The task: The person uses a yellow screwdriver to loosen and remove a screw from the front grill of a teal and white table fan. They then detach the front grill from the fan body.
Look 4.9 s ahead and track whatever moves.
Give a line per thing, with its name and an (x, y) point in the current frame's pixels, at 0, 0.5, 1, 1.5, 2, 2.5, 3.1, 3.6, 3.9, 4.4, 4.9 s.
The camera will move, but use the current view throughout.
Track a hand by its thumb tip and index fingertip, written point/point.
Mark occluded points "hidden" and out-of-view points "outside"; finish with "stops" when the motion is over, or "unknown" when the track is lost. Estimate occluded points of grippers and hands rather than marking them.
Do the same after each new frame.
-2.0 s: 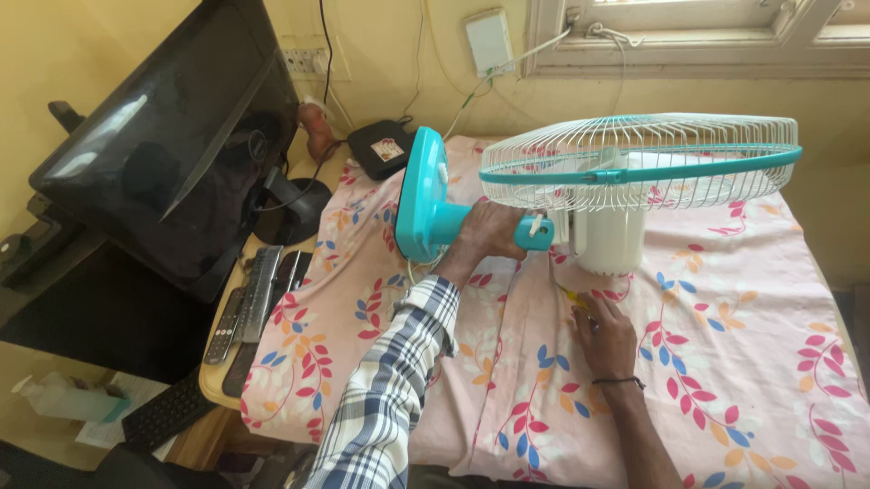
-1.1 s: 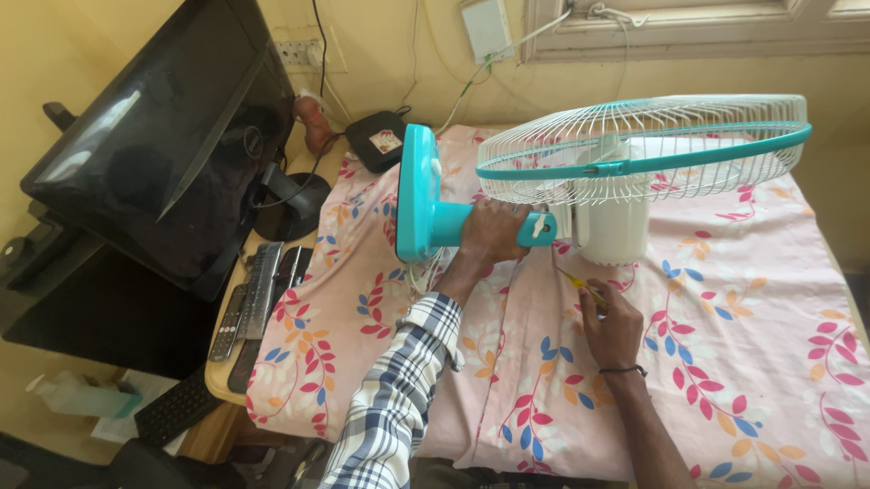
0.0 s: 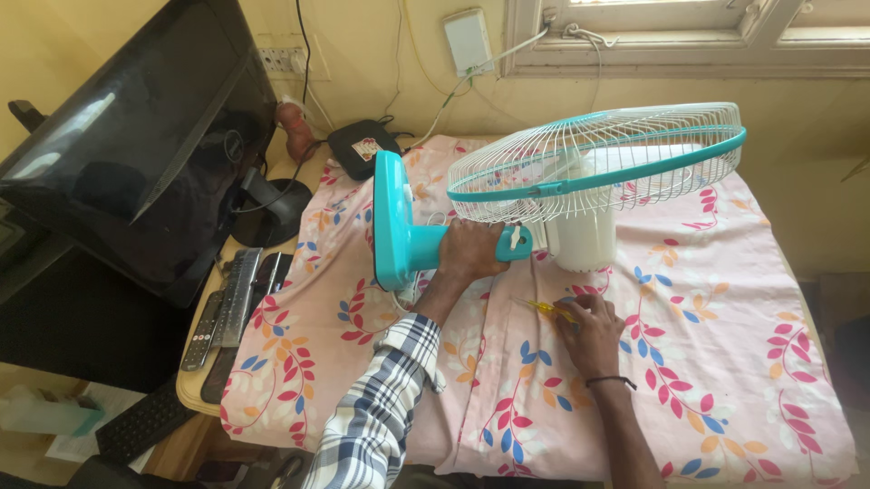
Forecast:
white wing-knob screw: (515, 239) (515, 239) (515, 239) (515, 239) (515, 239) (515, 239) (500, 243) (493, 246) (497, 247) hidden hidden
left hand: (504, 262)/(496, 235) (505, 262)/(496, 236) (505, 258)/(496, 241) (503, 262)/(494, 237) (499, 262)/(494, 246) (499, 260)/(491, 247) (505, 262)/(490, 244) (504, 261)/(490, 236) (486, 267)/(478, 241) stops
right hand: (555, 319)/(558, 304) (588, 234)/(628, 204) (571, 246)/(601, 212) (575, 244)/(613, 217) (578, 258)/(619, 236) (581, 261)/(629, 235) (498, 246)/(516, 235) (503, 247)/(514, 233) (503, 242)/(521, 244) (504, 244)/(523, 247) (499, 246)/(516, 245)

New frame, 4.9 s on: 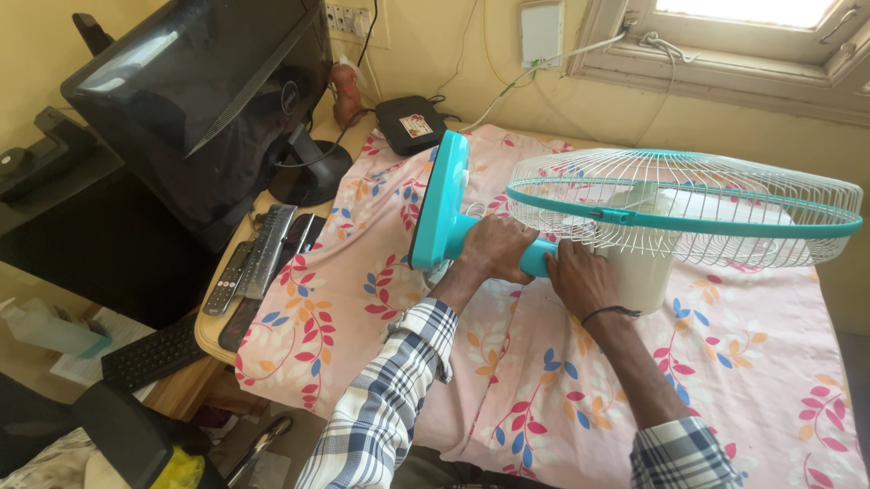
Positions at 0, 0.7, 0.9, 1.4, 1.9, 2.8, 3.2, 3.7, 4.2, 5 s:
right hand: (545, 255)/(562, 256) (557, 276)/(556, 251) (555, 263)/(577, 262) (556, 263)/(564, 255) (569, 254)/(580, 249) (583, 266)/(581, 246) (543, 261)/(552, 256) (566, 268)/(561, 248) (576, 259)/(576, 247) (568, 273)/(553, 251)

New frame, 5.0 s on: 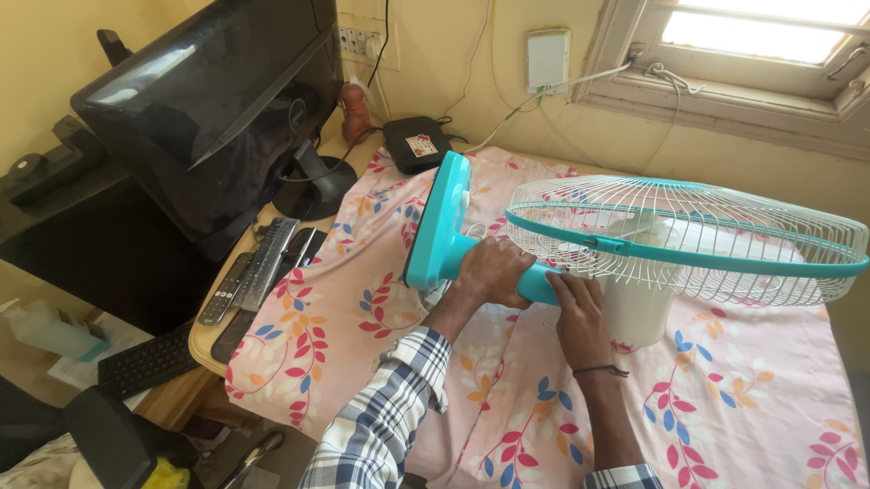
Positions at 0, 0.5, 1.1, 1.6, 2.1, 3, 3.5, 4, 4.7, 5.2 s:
right hand: (565, 300)/(550, 277) (569, 285)/(582, 277) (565, 300)/(553, 278) (553, 288)/(570, 277) (558, 292)/(561, 271) (568, 291)/(572, 273) (567, 292)/(566, 276) (563, 300)/(552, 283) (562, 300)/(550, 283) (579, 293)/(579, 280)

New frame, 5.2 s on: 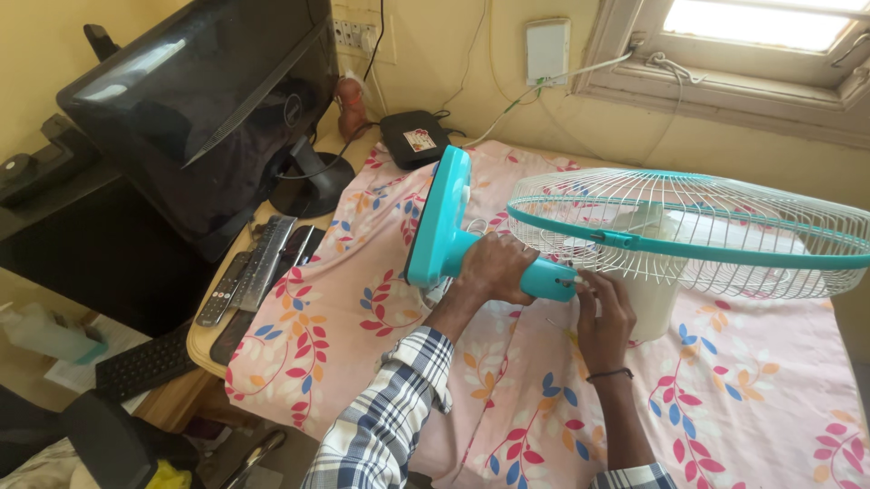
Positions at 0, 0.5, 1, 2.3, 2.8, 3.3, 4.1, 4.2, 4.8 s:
white wing-knob screw: (579, 280) (619, 315) (691, 373) (722, 384) stops
right hand: (583, 286)/(583, 273) (610, 322)/(619, 315) (685, 373)/(706, 368) (581, 291)/(588, 298) (634, 301)/(690, 282) (615, 311)/(675, 276) (619, 303)/(676, 275) (620, 303)/(674, 274) (624, 299)/(675, 266)

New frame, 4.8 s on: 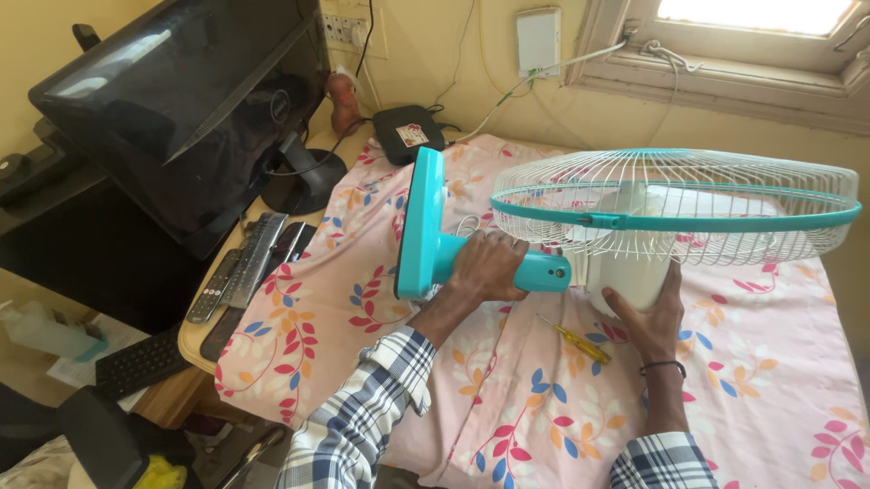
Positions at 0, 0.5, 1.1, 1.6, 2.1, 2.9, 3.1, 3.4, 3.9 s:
teal and white table fan: (616, 232) (605, 230) (588, 221) (593, 215) (592, 216) (603, 244) (593, 246) (598, 251) (594, 255)
left hand: (521, 285)/(517, 252) (515, 277)/(506, 253) (505, 277)/(499, 232) (606, 245)/(606, 136) (585, 254)/(620, 153) (548, 356)/(597, 312) (540, 361)/(582, 332) (467, 301)/(446, 242) (494, 242)/(495, 220)
right hand: (606, 291)/(659, 256) (599, 290)/(663, 255) (583, 291)/(653, 247) (590, 320)/(645, 275) (578, 296)/(631, 265) outside/(843, 329) (861, 356)/(828, 316) (775, 352)/(756, 324) (757, 385)/(763, 359)

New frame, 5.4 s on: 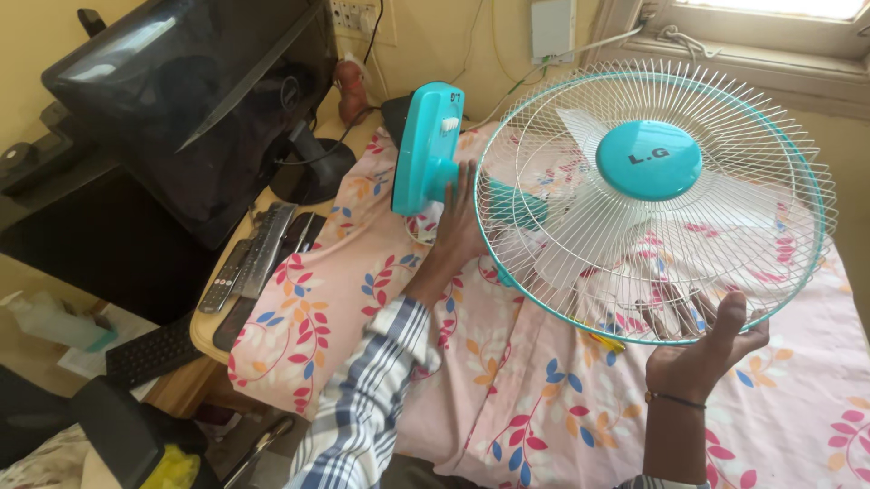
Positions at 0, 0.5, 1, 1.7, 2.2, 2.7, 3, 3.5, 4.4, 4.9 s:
yellow screwdriver: (601, 338) (601, 338) (601, 338) (548, 349) (518, 311) (510, 301) (507, 293) (511, 289) (509, 284) (506, 277)
left hand: (501, 219)/(484, 174) (488, 268)/(497, 274) (493, 255)/(500, 258) (480, 239)/(485, 241) (483, 235)/(488, 235) (480, 232)/(486, 234) (485, 223)/(489, 226) (486, 222)/(489, 223) (487, 222)/(488, 228) (488, 221)/(488, 230)
right hand: (740, 302)/(758, 297) (740, 311)/(760, 304) (680, 329)/(692, 311) (560, 362)/(567, 352) (526, 327)/(515, 310) (523, 314)/(504, 303) (525, 308)/(514, 287) (526, 299)/(513, 281) (521, 288)/(506, 289) (510, 293)/(516, 273)

